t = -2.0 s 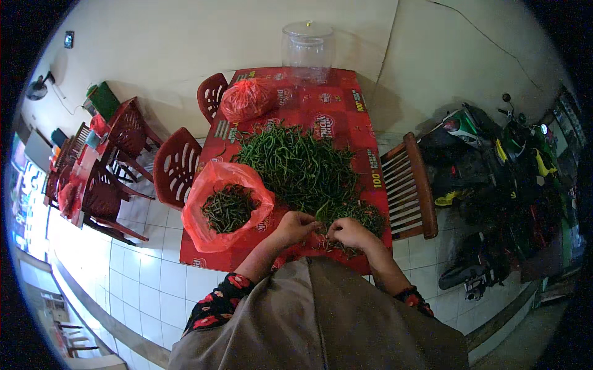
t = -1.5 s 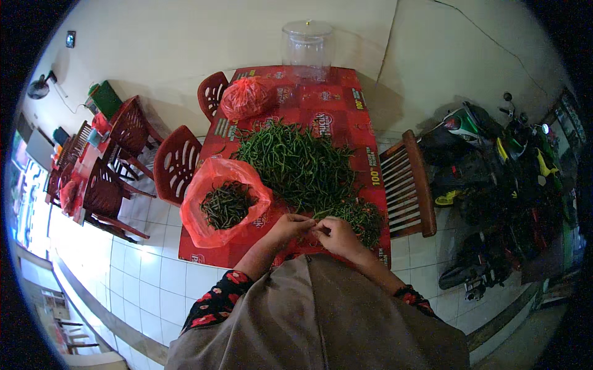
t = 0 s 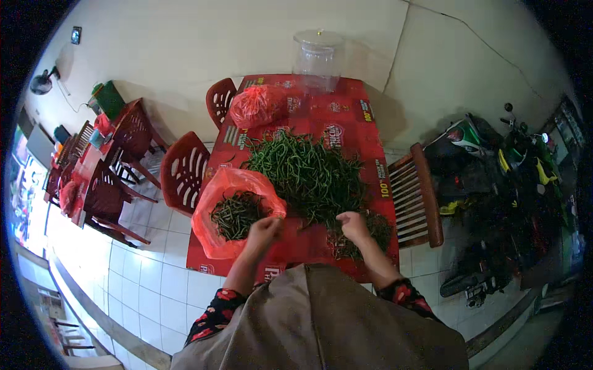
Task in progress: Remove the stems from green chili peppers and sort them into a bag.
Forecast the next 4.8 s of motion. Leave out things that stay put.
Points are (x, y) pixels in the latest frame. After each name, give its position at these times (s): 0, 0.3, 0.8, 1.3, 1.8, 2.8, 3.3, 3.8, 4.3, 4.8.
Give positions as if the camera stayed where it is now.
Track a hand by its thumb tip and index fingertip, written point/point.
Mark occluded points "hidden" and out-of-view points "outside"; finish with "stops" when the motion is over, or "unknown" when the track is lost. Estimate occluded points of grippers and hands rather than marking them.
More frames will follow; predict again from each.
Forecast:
open red plastic bag of chilies: (237, 212) (237, 212) (237, 212) (237, 212) (237, 212) (237, 212) (237, 212) (237, 212) (233, 211) (217, 211)
green chili pepper: hidden (329, 184) (315, 220) (312, 233) hidden hidden hidden hidden hidden hidden
green chili pepper: hidden hidden hidden hidden (324, 185) (324, 234) (262, 216) hidden hidden hidden
green chili pepper: hidden hidden hidden hidden hidden hidden hidden (330, 191) (333, 203) (307, 230)
left hand: (283, 223)/(287, 222) (243, 211)/(233, 203) (308, 230)/(308, 212) (311, 235)/(314, 232) (246, 210)/(233, 202) (322, 239)/(324, 234) (268, 221)/(269, 214) (242, 222)/(228, 207) (210, 196)/(197, 190) (255, 229)/(246, 210)
right hand: (342, 222)/(338, 218) (329, 183)/(335, 185) (326, 220)/(327, 215) (334, 232)/(333, 228) (327, 183)/(332, 187) (331, 238)/(331, 237) (348, 213)/(349, 207) (328, 190)/(334, 196) (344, 208)/(348, 205) (318, 231)/(322, 228)

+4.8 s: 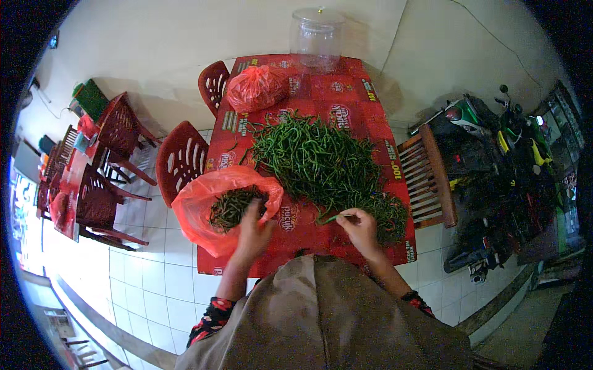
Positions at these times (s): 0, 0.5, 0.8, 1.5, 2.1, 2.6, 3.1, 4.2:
green chili pepper: (329, 219) (339, 237) (271, 197) hidden hidden hidden hidden hidden
green chili pepper: hidden hidden hidden (356, 203) (343, 240) hidden hidden hidden
left hand: (270, 223)/(258, 203) (339, 240)/(341, 235) (276, 202)/(277, 197) (326, 221)/(322, 199) (336, 246)/(342, 240) (234, 211)/(227, 203) (329, 223)/(326, 206) (336, 213)/(335, 213)
right hand: (340, 219)/(344, 216) (347, 233)/(346, 234) (359, 200)/(362, 195) (360, 204)/(363, 206) (356, 239)/(354, 235) (349, 216)/(350, 211) (353, 218)/(355, 214) (343, 223)/(345, 223)

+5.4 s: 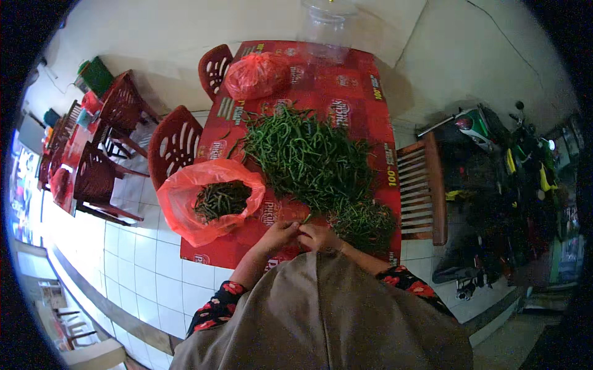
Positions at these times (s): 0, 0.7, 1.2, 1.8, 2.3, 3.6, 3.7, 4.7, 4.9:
green chili pepper: (307, 218) (294, 222) (300, 230) hidden hidden hidden hidden hidden hidden
green chili pepper: hidden hidden hidden (314, 186) (321, 213) hidden hidden hidden hidden
left hand: (295, 223)/(297, 220) (216, 206)/(206, 193) (300, 229)/(300, 221) (210, 200)/(194, 192) (321, 213)/(319, 207) (235, 213)/(238, 212) (249, 217)/(250, 212) (335, 243)/(333, 242) (332, 244)/(330, 245)
right hand: (303, 238)/(301, 230) (304, 224)/(304, 220) (304, 238)/(307, 235) (314, 191)/(318, 183) (329, 216)/(335, 215) (321, 222)/(328, 219) (321, 221)/(328, 219) (340, 235)/(341, 235) (334, 234)/(335, 235)

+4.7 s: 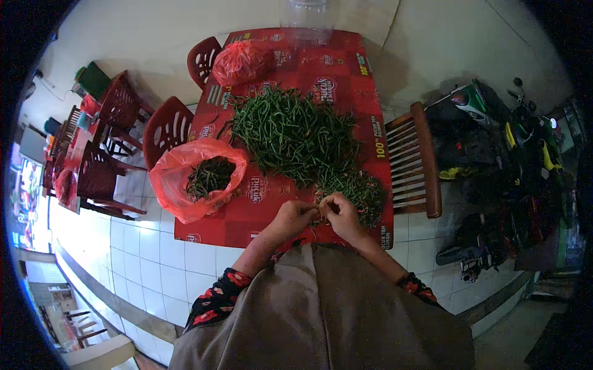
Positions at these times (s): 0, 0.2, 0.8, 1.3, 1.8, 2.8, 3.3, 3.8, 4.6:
green chili pepper: hidden hidden hidden (294, 208) (274, 196) hidden hidden hidden hidden
green chili pepper: hidden hidden hidden hidden hidden (308, 198) (279, 194) hidden hidden
loose handful of green chilies: hidden hidden hidden hidden hidden hidden hidden (284, 117) (287, 144)
left hand: (317, 212)/(316, 212) (314, 214)/(313, 215) (212, 187)/(213, 183) (296, 212)/(299, 208) (272, 201)/(275, 199) (307, 206)/(311, 200) (275, 201)/(278, 197) (206, 178)/(189, 170) (221, 190)/(215, 179)
right hand: (323, 205)/(323, 205) (316, 203)/(317, 204) (307, 229)/(303, 225) (300, 205)/(303, 204) (323, 202)/(319, 196) (315, 199)/(316, 194) (317, 204)/(316, 204) (270, 146)/(274, 111) (282, 159)/(292, 139)

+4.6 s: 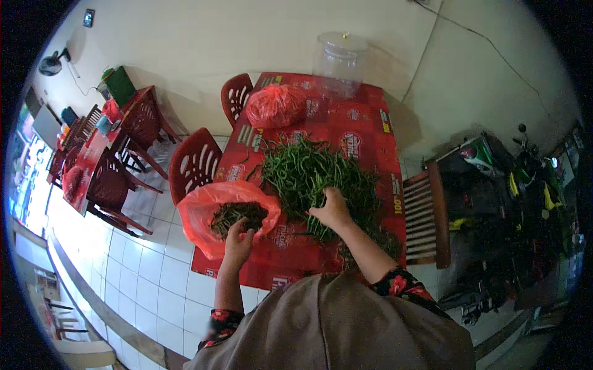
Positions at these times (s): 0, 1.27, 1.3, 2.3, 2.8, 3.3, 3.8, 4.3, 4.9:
loose handful of green chilies: (321, 198) (311, 240) stops
small bunch of green chilies: hidden hidden hidden hidden (370, 251) (341, 261) (311, 262) (304, 258) (306, 259)
left hand: (250, 232)/(244, 221) (257, 273)/(256, 265) (258, 274)/(256, 266) (256, 258)/(251, 251) (367, 254)/(366, 246) (344, 259)/(343, 258) (321, 263)/(319, 259) (312, 264)/(313, 258) (306, 264)/(310, 251)
right hand: (314, 211)/(324, 193) (279, 270)/(279, 268) (280, 270)/(280, 268) (366, 238)/(367, 235) (378, 251)/(379, 249) (361, 255)/(360, 252) (343, 233)/(342, 230) (342, 220)/(349, 214) (322, 258)/(323, 253)

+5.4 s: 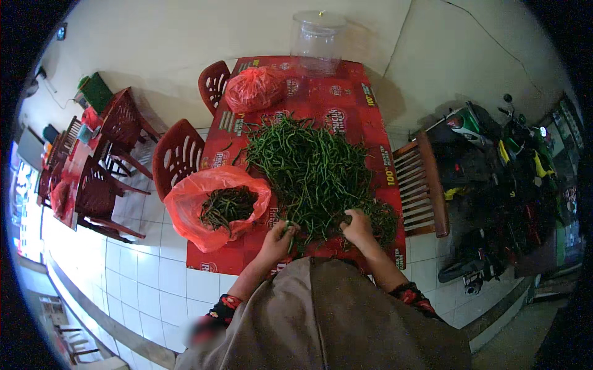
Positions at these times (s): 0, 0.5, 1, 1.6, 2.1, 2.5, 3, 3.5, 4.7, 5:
small bunch of green chilies: (287, 227) (283, 228) (319, 251) (268, 242) (309, 239) (312, 258) (256, 241) (300, 234) (256, 244) (284, 247)
left hand: (294, 232)/(297, 229) (299, 230)/(298, 226) (317, 256)/(325, 245) (280, 239)/(283, 241) (317, 242)/(317, 229) (319, 261)/(325, 252) (267, 231)/(274, 228) (313, 238)/(310, 225) (268, 239)/(266, 239) (293, 249)/(290, 242)
right hand: (337, 223)/(342, 213) (338, 208)/(339, 203) (333, 247)/(331, 246) (306, 212)/(311, 210) (319, 234)/(326, 231) (333, 252)/(333, 251) (300, 220)/(300, 211) (317, 227)/(317, 221) (289, 235)/(299, 234) (297, 240)/(300, 241)

